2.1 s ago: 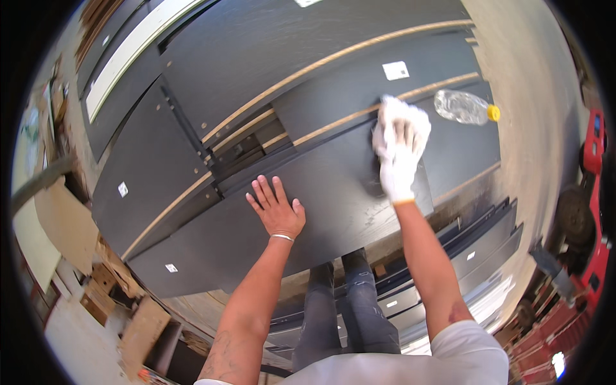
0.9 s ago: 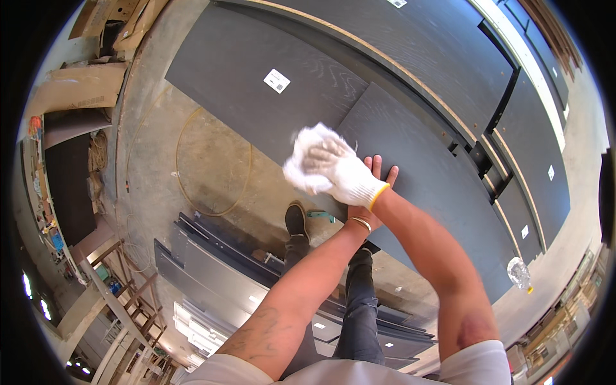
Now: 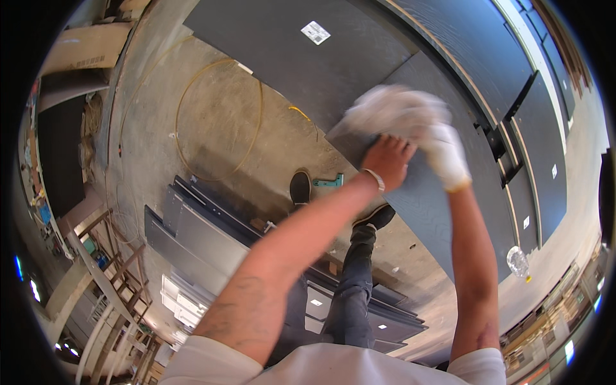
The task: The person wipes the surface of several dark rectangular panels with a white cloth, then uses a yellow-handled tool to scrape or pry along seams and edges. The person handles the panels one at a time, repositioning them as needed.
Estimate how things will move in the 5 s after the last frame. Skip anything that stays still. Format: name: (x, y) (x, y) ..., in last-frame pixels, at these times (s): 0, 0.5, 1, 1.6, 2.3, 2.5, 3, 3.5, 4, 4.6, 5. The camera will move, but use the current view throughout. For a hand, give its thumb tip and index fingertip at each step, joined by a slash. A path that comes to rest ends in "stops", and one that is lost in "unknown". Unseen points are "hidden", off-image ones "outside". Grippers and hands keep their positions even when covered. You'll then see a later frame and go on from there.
white cloth: (390, 111) (325, 152) (436, 261) (438, 245) (408, 331) (397, 324) (349, 315) (350, 327) (404, 329) (401, 329) (400, 332)
dark rectangular panel: (438, 178) (438, 178) (438, 178) (438, 178) (478, 195) (502, 225) (417, 330) (386, 339) (389, 325) (386, 321) (386, 328)
left hand: (404, 162)/(412, 133) (379, 120)/(392, 89) (354, 109)/(373, 78) (375, 178)/(408, 168) (415, 177)/(449, 169) (470, 204)/(484, 195) (433, 332)/(444, 327) (397, 347)/(401, 344) (406, 334)/(408, 331) (421, 301)/(434, 296) (419, 306)/(432, 301)
right hand: (423, 138)/(424, 121) (326, 164)/(322, 147) (434, 271)/(436, 260) (434, 248)/(441, 241) (408, 344)/(412, 323) (391, 339)/(399, 318) (345, 323)/(346, 310) (345, 335)/(343, 321) (399, 335)/(395, 324) (399, 334)/(394, 329) (398, 337)/(392, 332)

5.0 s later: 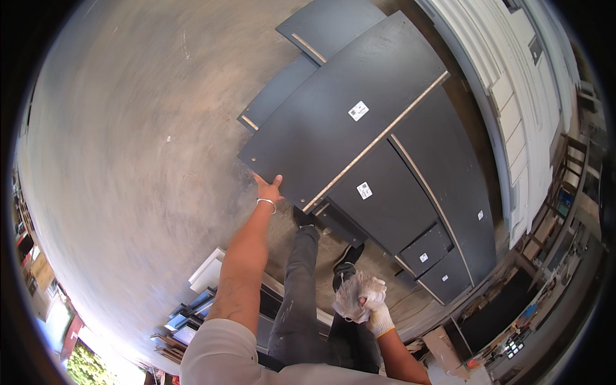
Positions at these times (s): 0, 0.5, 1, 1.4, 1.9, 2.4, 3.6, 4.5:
white cloth: (357, 296) (366, 292) (398, 293) (416, 307) (346, 357) outside (288, 299) (356, 322)
dark rectangular panel: (343, 114) (346, 113) (353, 119) (336, 131) stops
left hand: (281, 178)/(251, 169) (281, 174)/(260, 167) (310, 203)/(307, 202) (352, 294)/(353, 286) (363, 368)/(352, 372) outside (384, 346)/(383, 340) (416, 313)/(417, 310)
right hand: (362, 301)/(366, 292) (373, 297)/(374, 282) (408, 297)/(404, 277) (441, 320)/(415, 289) (368, 357)/(351, 340) outside (287, 304)/(284, 294) (353, 329)/(347, 318)

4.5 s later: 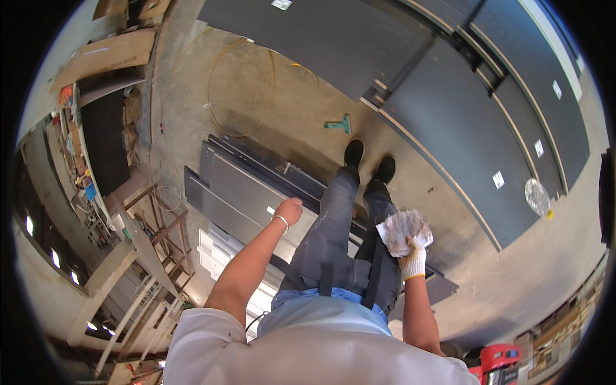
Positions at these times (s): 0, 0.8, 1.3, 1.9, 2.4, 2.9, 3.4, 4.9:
white cloth: (403, 231) (315, 203) (287, 155) (300, 220) (401, 188) (347, 159) (349, 201) (371, 150)
yellow-handled air blow gun: (297, 65) (287, 92) (280, 113) (267, 197) (237, 55) outside (429, 7) (391, 20)
left hand: (298, 206)/(299, 207) (308, 85)/(312, 77) (281, 137)/(295, 122) (269, 221)/(286, 211) (239, 60)/(236, 65) outside/(267, 1) (414, 12)/(409, 10) (381, 28)/(373, 27)
right hand: (410, 239)/(412, 225) (315, 207)/(327, 200) (289, 161)/(292, 156) (310, 222)/(318, 215) (412, 194)/(419, 174) (366, 168)/(374, 156) (350, 216)/(355, 211) (376, 164)/(372, 161)

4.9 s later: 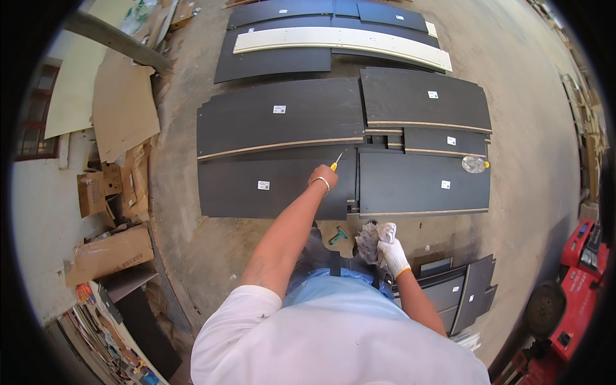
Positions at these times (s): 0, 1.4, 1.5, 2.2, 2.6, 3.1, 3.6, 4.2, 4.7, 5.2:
white cloth: (372, 241) (379, 282) (380, 281) (380, 279) (382, 281) (376, 284) (377, 257) (371, 236) (375, 236) (369, 238)
yellow-handled air blow gun: (334, 167) (343, 104) (343, 104) (370, 117) (367, 90) (363, 88) (289, 139) (203, 167) (203, 136) (223, 143)
left hand: (332, 175)/(327, 175) (340, 109)/(336, 110) (341, 110)/(336, 110) (366, 123)/(363, 123) (365, 95)/(360, 94) (361, 92)/(356, 92) (287, 144)/(282, 145) (204, 172)/(203, 174) (203, 141)/(203, 143) (223, 151)/(222, 152)
right hand: (379, 245)/(377, 245) (382, 289)/(382, 289) (382, 289)/(382, 290) (384, 284)/(381, 288) (385, 286)/(382, 289) (380, 289)/(378, 291) (383, 263)/(383, 262) (377, 241)/(377, 240) stops

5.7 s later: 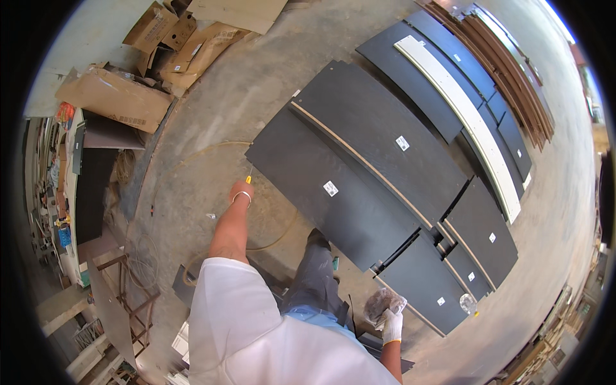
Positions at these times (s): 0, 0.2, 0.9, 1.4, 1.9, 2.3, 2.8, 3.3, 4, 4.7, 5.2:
white cloth: (382, 306) (372, 318) (333, 362) (333, 360) (332, 353) (326, 353) (327, 361) (334, 365) (349, 356) (356, 354) (356, 355)
yellow-handled air blow gun: (248, 180) (284, 192) (382, 250) (366, 260) (404, 247) (387, 259) (372, 273) (371, 271) (382, 255) (385, 241) (358, 257)
left hand: (248, 186)/(245, 188) (282, 200)/(277, 198) (376, 257)/(371, 249) (363, 264)/(359, 257) (400, 250)/(395, 243) (382, 262)/(379, 255) (367, 276)/(364, 268) (368, 274)/(364, 267) (379, 258)/(375, 254) (383, 248)/(377, 241) (354, 265)/(349, 262)
right hand: (385, 312)/(384, 308) (373, 324)/(372, 322) (332, 366)/(331, 364) (333, 364)/(330, 363) (330, 358)/(327, 357) (325, 358)/(321, 357) (326, 366)/(324, 365) (333, 369)/(330, 368) (348, 361)/(345, 361) (355, 360)/(354, 360) (356, 360)/(354, 359)

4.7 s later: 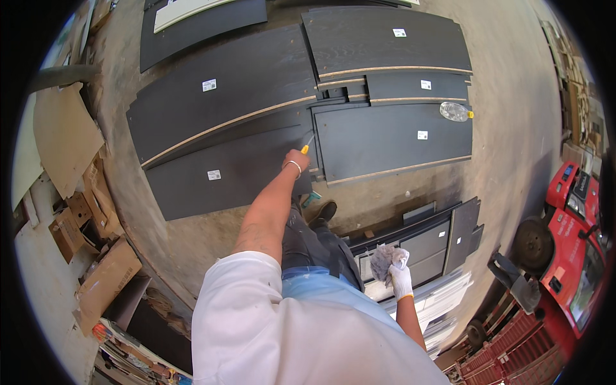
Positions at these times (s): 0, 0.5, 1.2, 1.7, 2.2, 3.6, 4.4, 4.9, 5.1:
white cloth: (387, 262) (391, 260) (389, 268) (384, 258) (390, 234) (396, 247) (420, 222) (420, 228) (415, 235)
yellow-handled air blow gun: (305, 149) (299, 186) (317, 147) (294, 146) (244, 203) (369, 87) (450, 128) (450, 139) (454, 125)
left hand: (308, 156)/(300, 156) (302, 195)/(297, 196) (316, 158)/(311, 155) (290, 153)/(285, 155) (247, 208)/(246, 210) (367, 95)/(359, 94) (448, 136)/(443, 137) (450, 144)/(442, 141) (453, 131)/(447, 127)
right hand: (391, 268)/(390, 268) (395, 265)/(394, 265) (392, 273)/(391, 273) (388, 262)/(386, 262) (395, 238)/(393, 238) (400, 252)/(397, 251) (423, 224)/(420, 222) (424, 231)/(419, 230) (417, 240)/(414, 238)

